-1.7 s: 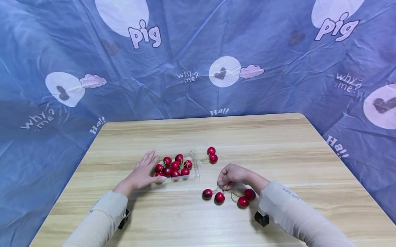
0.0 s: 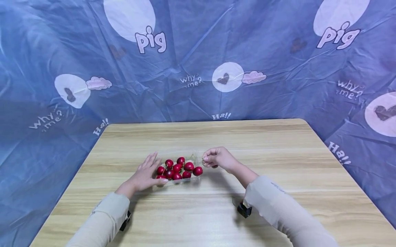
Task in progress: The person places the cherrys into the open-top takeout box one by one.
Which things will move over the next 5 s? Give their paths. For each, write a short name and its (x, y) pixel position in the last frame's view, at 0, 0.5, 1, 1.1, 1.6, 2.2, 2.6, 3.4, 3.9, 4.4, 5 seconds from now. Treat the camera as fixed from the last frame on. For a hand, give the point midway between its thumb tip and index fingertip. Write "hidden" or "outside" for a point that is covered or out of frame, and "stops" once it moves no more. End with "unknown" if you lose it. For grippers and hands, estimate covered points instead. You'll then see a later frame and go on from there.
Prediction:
pair of red cherries: (194, 169) (186, 166) (181, 172) (181, 173) (177, 175) stops
right hand: (207, 161) (200, 158) (192, 163) (191, 164) (186, 165) (182, 162) (182, 161) (189, 160) (202, 163) (215, 167) (227, 178)

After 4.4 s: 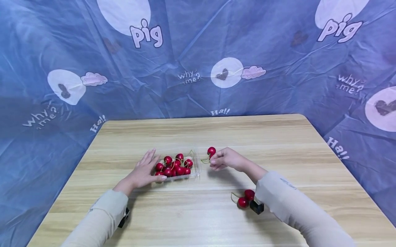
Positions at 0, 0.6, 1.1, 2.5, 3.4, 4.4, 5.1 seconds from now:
pair of red cherries: (246, 199) (246, 199) (246, 199) (247, 201) (245, 200) (228, 186) (214, 174)
right hand: (214, 164) (226, 175) (233, 183) (239, 195) (238, 192) (229, 174) (217, 161)

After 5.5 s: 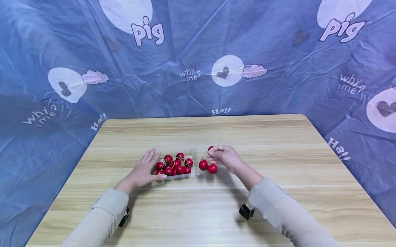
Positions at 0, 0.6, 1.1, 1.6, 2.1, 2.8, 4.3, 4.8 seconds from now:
pair of red cherries: (208, 167) (198, 161) (190, 158) (185, 155) (182, 159) stops
right hand: (213, 154) (203, 148) (195, 146) (189, 144) (184, 146) (184, 147) (206, 148) (209, 158)

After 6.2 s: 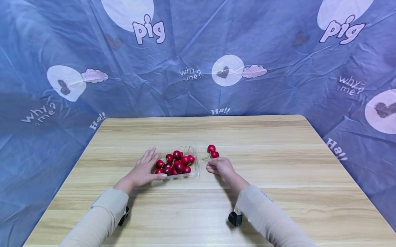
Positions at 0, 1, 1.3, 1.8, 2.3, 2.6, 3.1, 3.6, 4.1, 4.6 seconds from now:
pair of red cherries: (213, 152) (214, 148) (214, 148) (212, 147) (209, 145) (206, 143) (196, 144) (185, 148) (176, 155) (169, 155)
right hand: (212, 163) (217, 157) (217, 156) (218, 152) (214, 151) (211, 149) (202, 150) (191, 154) (183, 157) (179, 156)

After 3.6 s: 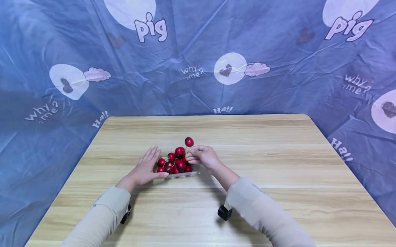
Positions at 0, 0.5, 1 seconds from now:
pair of red cherries: (184, 147) (175, 153) (170, 154)
right hand: (192, 152) (184, 156) (180, 155)

